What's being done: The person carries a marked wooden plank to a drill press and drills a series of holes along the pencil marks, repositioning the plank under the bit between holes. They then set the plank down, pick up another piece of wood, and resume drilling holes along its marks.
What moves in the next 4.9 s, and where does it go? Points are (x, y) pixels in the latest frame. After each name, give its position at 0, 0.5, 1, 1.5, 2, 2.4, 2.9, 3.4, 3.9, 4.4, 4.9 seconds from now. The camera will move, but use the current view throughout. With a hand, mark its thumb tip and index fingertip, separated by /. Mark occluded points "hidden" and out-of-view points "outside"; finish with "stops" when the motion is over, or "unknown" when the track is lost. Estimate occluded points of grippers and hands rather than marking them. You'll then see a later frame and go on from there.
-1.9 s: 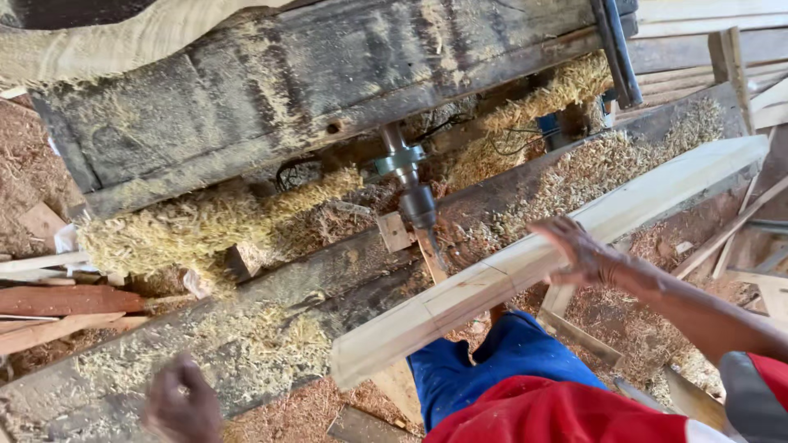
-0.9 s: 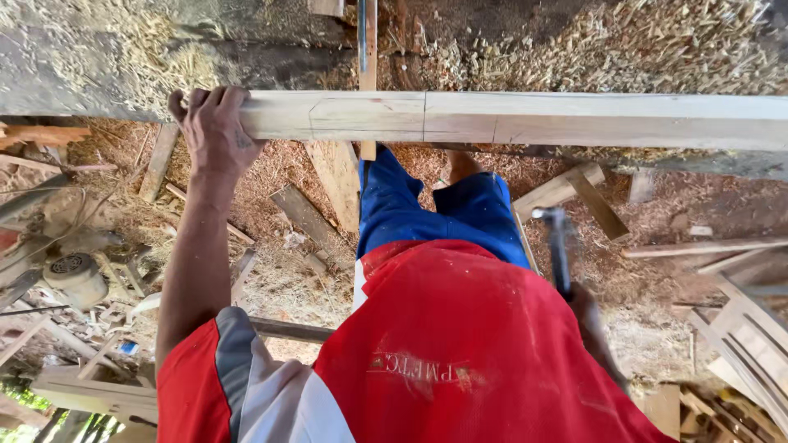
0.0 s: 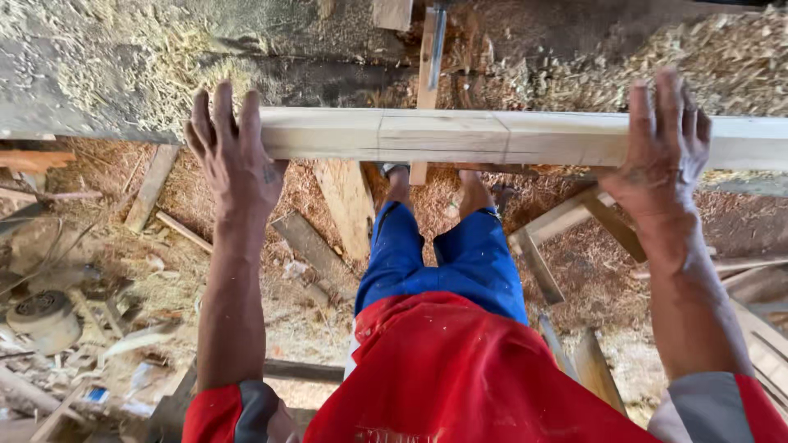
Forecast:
pale pencil-marked wooden plank: (511, 138) (484, 149) (465, 131) (454, 130) (455, 130) (454, 131) (453, 129) (453, 127) (452, 115) (455, 110) (455, 131)
left hand: (276, 152)/(251, 91) (252, 174)/(230, 141) (265, 168)/(250, 119) (250, 157)/(231, 102) (244, 146)/(233, 105) (252, 154)/(234, 100) (226, 112)/(231, 103) (248, 148)/(231, 91) (232, 109)/(232, 81) (238, 106)/(231, 72) (270, 160)/(248, 103)
right hand: (601, 160)/(641, 94) (577, 149)/(598, 140) (579, 137)/(628, 114) (594, 144)/(622, 142) (594, 144)/(623, 147) (592, 145)/(625, 150) (587, 148)/(621, 149) (597, 148)/(622, 151) (593, 142)/(622, 136) (595, 137)/(627, 128) (581, 147)/(619, 143)

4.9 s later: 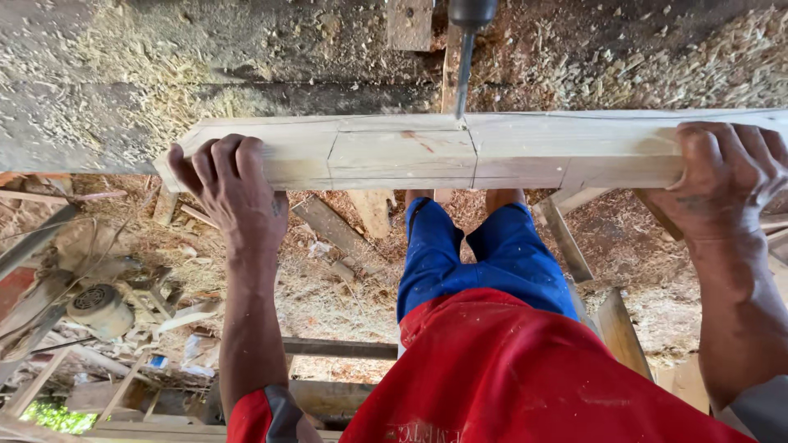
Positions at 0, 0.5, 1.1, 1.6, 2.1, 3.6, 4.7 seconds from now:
pale pencil-marked wooden plank: (486, 150) (492, 146) (489, 142) (490, 141) (494, 139) (496, 107) (504, 142)
left hand: (285, 185)/(255, 135) (289, 182)/(256, 135) (288, 185)/(252, 132) (291, 183)/(255, 130) (286, 182)/(252, 129) (268, 125)/(241, 76) (297, 180)/(272, 136)
right hand: (635, 158)/(684, 158) (644, 155)/(699, 150) (640, 146)/(700, 141) (631, 156)/(701, 138) (658, 143)/(705, 145) (657, 126)/(707, 104) (652, 151)/(710, 145)

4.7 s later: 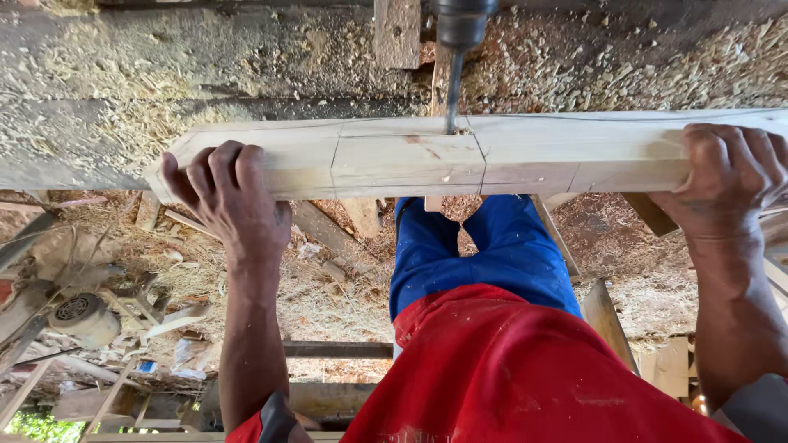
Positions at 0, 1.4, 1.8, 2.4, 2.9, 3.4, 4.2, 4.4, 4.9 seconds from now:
pale pencil-marked wooden plank: (492, 154) (495, 136) (496, 128) (495, 157) (499, 149) (501, 144) (505, 141) (507, 141) (506, 134)
left hand: (283, 193)/(256, 152) (276, 161)/(250, 119) (255, 141)/(239, 112) (297, 192)/(268, 152) (268, 166)/(265, 143) (271, 167)/(263, 147) (265, 138)/(264, 136) (275, 154)/(263, 130) (277, 153)/(261, 120)
right hand: (637, 160)/(693, 154) (644, 152)/(699, 139) (656, 142)/(703, 134) (649, 161)/(691, 152) (667, 143)/(701, 113) (659, 160)/(694, 133) (661, 160)/(705, 140) (660, 154)/(711, 141) (665, 144)/(713, 139)

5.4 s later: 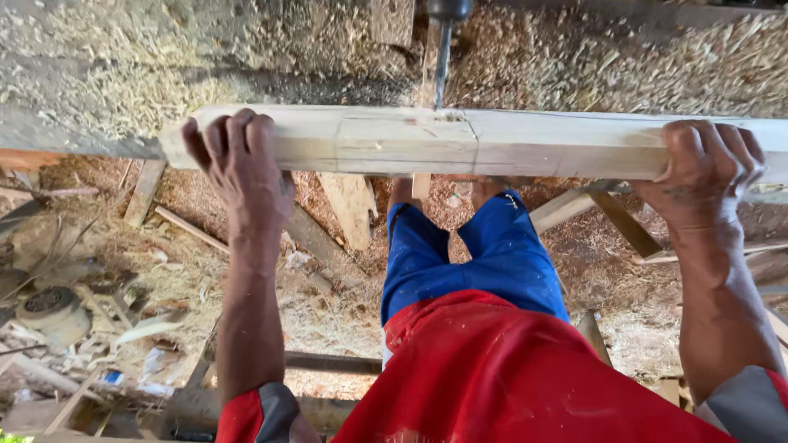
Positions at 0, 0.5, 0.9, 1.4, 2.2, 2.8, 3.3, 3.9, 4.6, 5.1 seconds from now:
pale pencil-marked wooden plank: (486, 143) (493, 137) (494, 137) (494, 134) (496, 124) (496, 116) (495, 149) (500, 137) (499, 135) (501, 127)
left hand: (291, 166)/(264, 114) (287, 153)/(271, 110) (289, 156)/(272, 109) (278, 131)/(275, 108) (276, 123)/(272, 94) (281, 125)/(268, 71) (290, 158)/(284, 132) (291, 150)/(284, 110) (286, 135)/(284, 109) (281, 124)/(280, 96)
right hand: (641, 152)/(672, 154) (631, 157)/(678, 149) (639, 153)/(680, 151) (644, 145)/(685, 145) (638, 141)/(686, 138) (644, 143)/(686, 138) (627, 160)/(677, 156) (639, 150)/(685, 146) (646, 151)/(686, 145) (640, 146)/(689, 141)

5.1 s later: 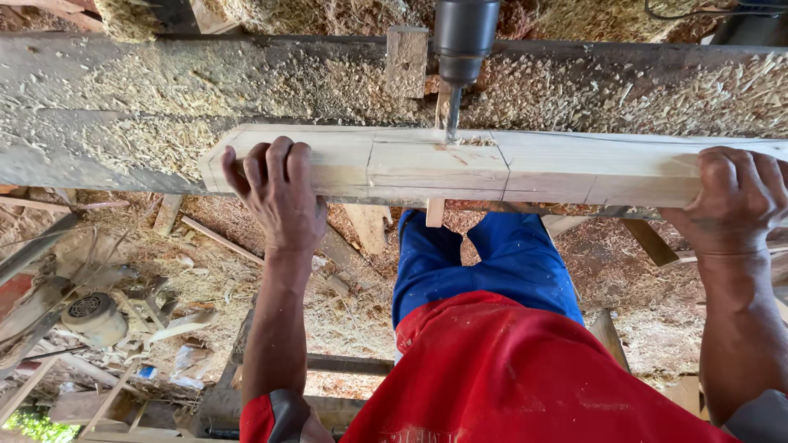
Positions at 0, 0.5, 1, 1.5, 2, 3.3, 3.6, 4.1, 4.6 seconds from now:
left hand: (302, 164)/(302, 144) (315, 173)/(303, 135) (316, 176)/(296, 139) (307, 174)/(308, 165) (309, 170)/(313, 161) (310, 162)/(313, 150) (307, 158)/(312, 145) (306, 159)/(312, 141) (308, 163)/(308, 148)
right hand: (655, 178)/(706, 176) (658, 177)/(706, 172) (653, 180)/(699, 174) (658, 191)/(697, 181) (657, 192)/(697, 179) (667, 189)/(709, 181) (658, 188)/(711, 182) stops

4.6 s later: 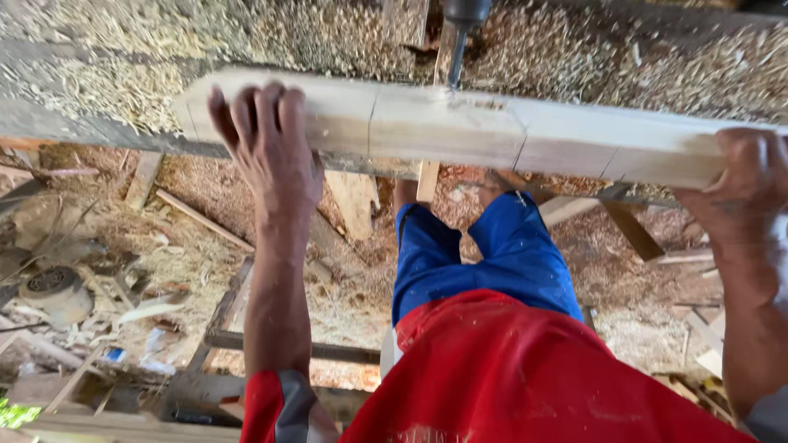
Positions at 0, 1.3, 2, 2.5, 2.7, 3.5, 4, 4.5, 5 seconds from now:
pale pencil-marked wooden plank: (528, 135) (534, 152) (537, 148) (539, 141) (541, 133) (534, 162) (540, 156) stops
left hand: (296, 119)/(297, 98) (308, 130)/(314, 120) (306, 123)/(315, 109) (301, 111)/(310, 100) (298, 107)/(310, 89) (305, 178)/(274, 137) (300, 172)/(263, 125) (280, 148)/(264, 123) (298, 164)/(267, 121)
right hand: (666, 167)/(725, 155) (674, 184)/(720, 163) (679, 186)/(724, 164) (677, 175)/(727, 154) (678, 167)/(732, 149) (639, 168)/(686, 152) (646, 170)/(691, 157) (645, 171)/(696, 164) (645, 173)/(697, 166)

